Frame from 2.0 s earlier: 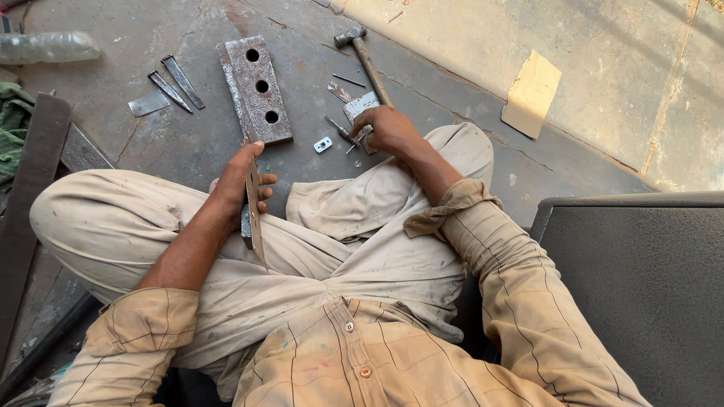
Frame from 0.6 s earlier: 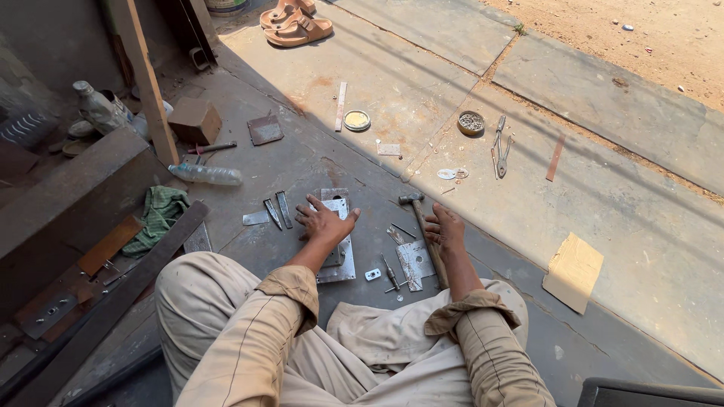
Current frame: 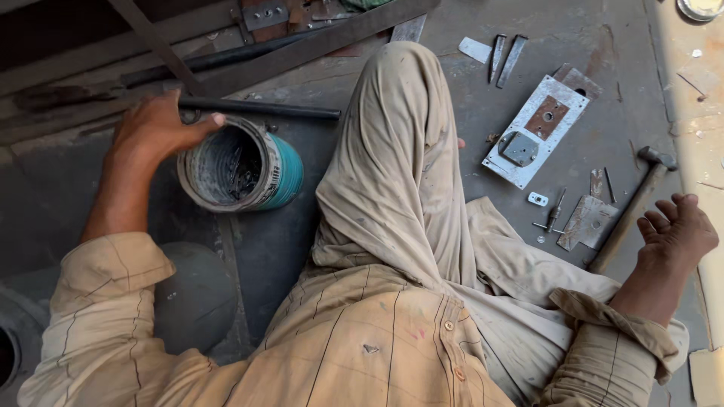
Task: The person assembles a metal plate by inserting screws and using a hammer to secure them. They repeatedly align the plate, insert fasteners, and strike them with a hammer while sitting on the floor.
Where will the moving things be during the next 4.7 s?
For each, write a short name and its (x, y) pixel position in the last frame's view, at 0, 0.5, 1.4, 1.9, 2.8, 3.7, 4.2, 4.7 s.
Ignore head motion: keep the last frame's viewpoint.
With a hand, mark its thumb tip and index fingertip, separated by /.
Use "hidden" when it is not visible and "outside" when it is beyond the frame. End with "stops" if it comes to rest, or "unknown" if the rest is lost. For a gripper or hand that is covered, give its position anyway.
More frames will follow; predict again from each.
teal bucket of hardware: (238, 166) (251, 168) (271, 163) (271, 163) (271, 163) (268, 166) (271, 157) (268, 163)
left hand: (220, 119)/(177, 91) (227, 145)/(237, 123) (283, 125)/(283, 120) (295, 191)/(293, 165) (286, 171)/(285, 173) (285, 161)/(276, 171) (282, 193)/(279, 193) (289, 165)/(284, 158)
right hand: (693, 194)/(674, 196) (677, 197)/(662, 201) (668, 212)/(655, 217) (660, 211)/(649, 219) (654, 216)/(646, 224) (652, 198)/(640, 203) (650, 208)/(640, 210) (645, 201)/(634, 207)

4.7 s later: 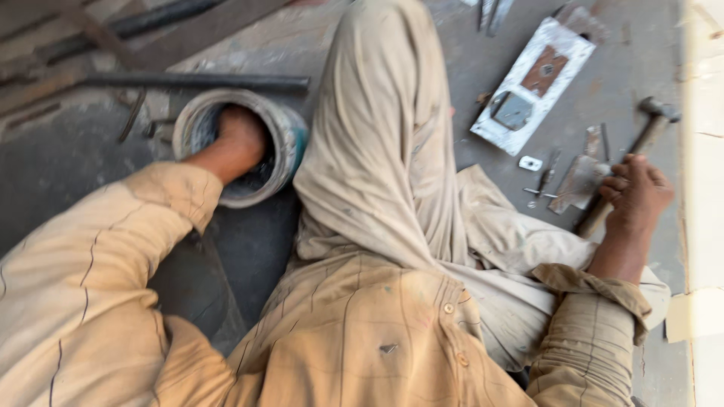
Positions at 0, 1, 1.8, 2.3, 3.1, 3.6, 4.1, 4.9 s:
long metal lock plate with square box: (533, 86) (533, 86) (530, 89) (554, 66) (589, 63) (583, 74) (599, 48) (550, 145)
teal bucket of hardware: (238, 147) (270, 125) stops
notched metal sheet with hole: (580, 182) (580, 182) (580, 182) (580, 182) (580, 182) (575, 182) (584, 184) (588, 133)
short metal pin: hidden (612, 132) (578, 145) (559, 153) (552, 129) (552, 129) (552, 129) hidden
left hand: (262, 140)/(255, 131) (276, 78)/(264, 72) (532, 125)/(529, 49) (562, 108)/(546, 43) (588, 54)/(613, 48) (607, 41)/(603, 58) (624, 40)/(612, 31) (567, 92)/(573, 118)
right hand: (639, 154)/(626, 159) (624, 144)/(602, 140) (551, 156)/(553, 138) (581, 152)/(572, 151) (696, 203)/(697, 201) (579, 175)/(601, 172) (579, 179)/(621, 194) (611, 152)/(616, 145)

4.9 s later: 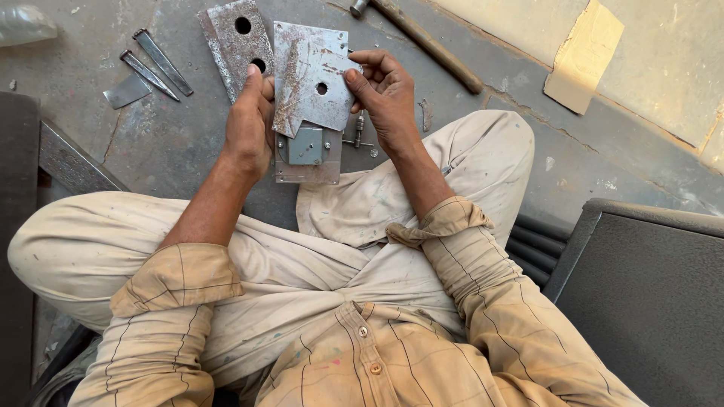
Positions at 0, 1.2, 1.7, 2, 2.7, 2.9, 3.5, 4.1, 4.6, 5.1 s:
long metal lock plate with square box: (309, 115) (305, 122) (301, 121) (299, 122) (299, 124) (299, 123) (279, 97) (307, 111) (304, 116) (308, 120)
notched metal sheet with hole: (315, 81) (303, 74) (301, 76) (298, 77) (298, 78) (299, 79) (265, 54) (307, 78) (308, 81) (311, 84)
small slotted metal tab: hidden hidden hidden hidden hidden hidden (335, 129) (317, 88) (310, 94) (310, 99)
left hand: (263, 75)/(298, 79) (277, 77)/(296, 79) (279, 80)/(292, 76) (274, 77)/(287, 73) (283, 82)/(287, 70) (285, 82)/(287, 66) (255, 54)/(255, 45) (301, 89)/(301, 75) (303, 95)/(304, 81) (305, 100)/(308, 88)
right hand: (348, 72)/(350, 58) (319, 131)/(338, 40) (316, 125)/(341, 44) (315, 127)/(340, 46) (315, 130)/(339, 50) (314, 130)/(339, 50) (340, 144)/(328, 123) (318, 99)/(324, 81) (310, 109)/(313, 88) (311, 109)/(314, 92)

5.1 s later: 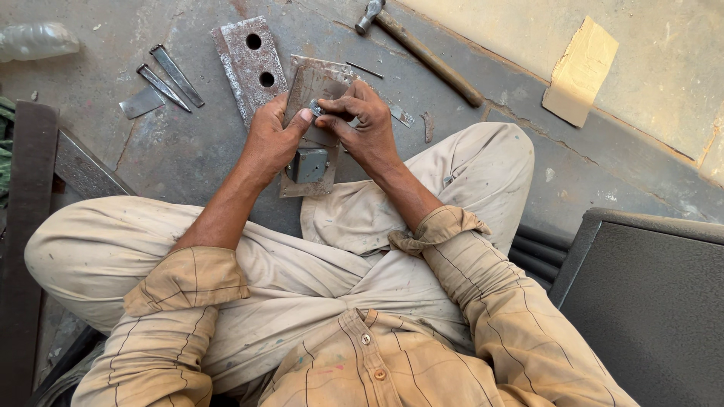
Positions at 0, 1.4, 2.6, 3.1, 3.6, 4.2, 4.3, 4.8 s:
long metal lock plate with square box: (313, 131) (335, 134) (211, 93) (255, 105) (257, 96) stops
notched metal sheet with hole: (317, 96) hidden (199, 73) (244, 73) (249, 64) (254, 72) stops
small slotted metal tab: (316, 111) hidden (212, 79) (255, 78) (260, 69) (265, 76) stops
round tin of pale paste: hidden hidden outside (319, 49) stops
thin marking stick: hidden outside outside outside (374, 8) (318, 44) stops
left hand: (311, 112)/(314, 101) (325, 145)/(310, 135) (201, 78)/(168, 62) (244, 77)/(216, 49) (250, 68)/(226, 36) (256, 74)/(230, 46) stops
right hand: (317, 121)/(319, 104) (340, 120)/(365, 121) (283, 16)/outside outside outside (317, 36)/(313, 30) (316, 39)/(311, 32) (322, 34)/(318, 27)

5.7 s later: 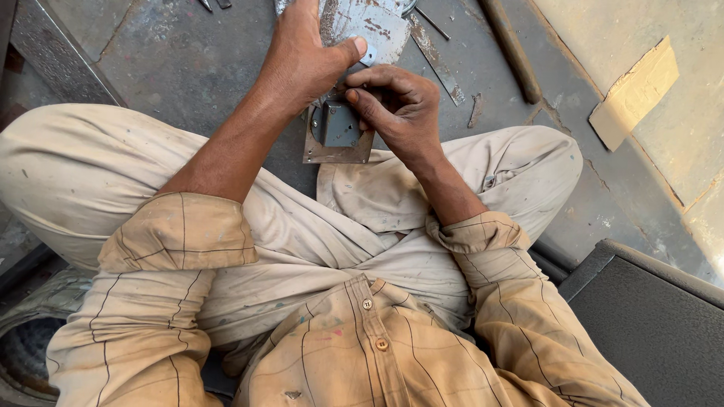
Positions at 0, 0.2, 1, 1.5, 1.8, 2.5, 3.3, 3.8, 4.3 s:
long metal lock plate with square box: (343, 90) (339, 94) (335, 93) (344, 64) (349, 90) (379, 138) (387, 143) stops
notched metal sheet with hole: (368, 32) (367, 36) (365, 36) (353, 25) (355, 45) (387, 105) (397, 119) stops
small slotted metal tab: (368, 53) (367, 57) (365, 56) (356, 41) (356, 51) (385, 106) (397, 120) stops
thin marking stick: (345, 87) (342, 88) (341, 89) (413, 29) (391, 35) hidden hidden hidden hidden
left hand: (360, 42)/outside (359, 47)/(339, 8) (358, 47)/(339, 10) (351, 34)/outside (353, 47)/(355, 28) (355, 49)/(393, 80) (380, 68)/(400, 91) (374, 79)/(391, 102) (371, 79)/(389, 101)
right hand: (352, 94)/(349, 82) (350, 96)/(347, 83) (349, 94)/(346, 83) (432, 36)/(428, 28) (390, 42)/(391, 36) (428, 93)/(424, 95) (427, 99)/(432, 85) (429, 106)/(457, 77) (418, 125)/(455, 91)

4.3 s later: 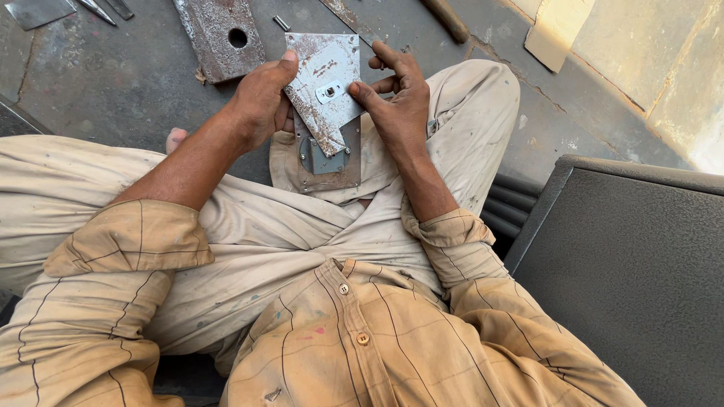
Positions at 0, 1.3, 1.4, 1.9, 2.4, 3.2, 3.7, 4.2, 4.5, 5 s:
long metal lock plate with square box: (326, 115) (337, 101) (358, 89) (401, 227) (402, 248) (374, 137) (342, 143) (335, 132) (335, 132) (314, 104)
notched metal sheet with hole: (327, 90) (338, 83) (358, 102) hidden hidden (375, 123) (347, 114) (341, 98) (341, 99) (315, 69)
small slotted metal tab: (329, 92) (344, 87) (360, 113) hidden hidden (377, 143) (350, 113) (346, 104) (346, 105) (320, 70)
thin marking stick: hidden hidden hidden (492, 260) (492, 265) (429, 148) (409, 110) (342, 146) (338, 145) (378, 73)
left hand: (289, 51)/(318, 72) (345, 105)/(333, 60) (357, 124)/(342, 85) (401, 292)/(380, 300) (396, 311)/(386, 316) (378, 162)/(359, 115) (344, 116)/(341, 95) (342, 109)/(333, 86) (341, 109)/(332, 87) (315, 75)/(300, 47)
right hand: (349, 87)/(375, 44) (357, 90)/(365, 52) (372, 115)/(380, 75) (436, 265)/(462, 255) (434, 284)/(464, 265) (387, 153)/(413, 132) (430, 118)/(421, 104) (347, 146)/(343, 140) (343, 145)/(340, 140) (388, 74)/(385, 70)

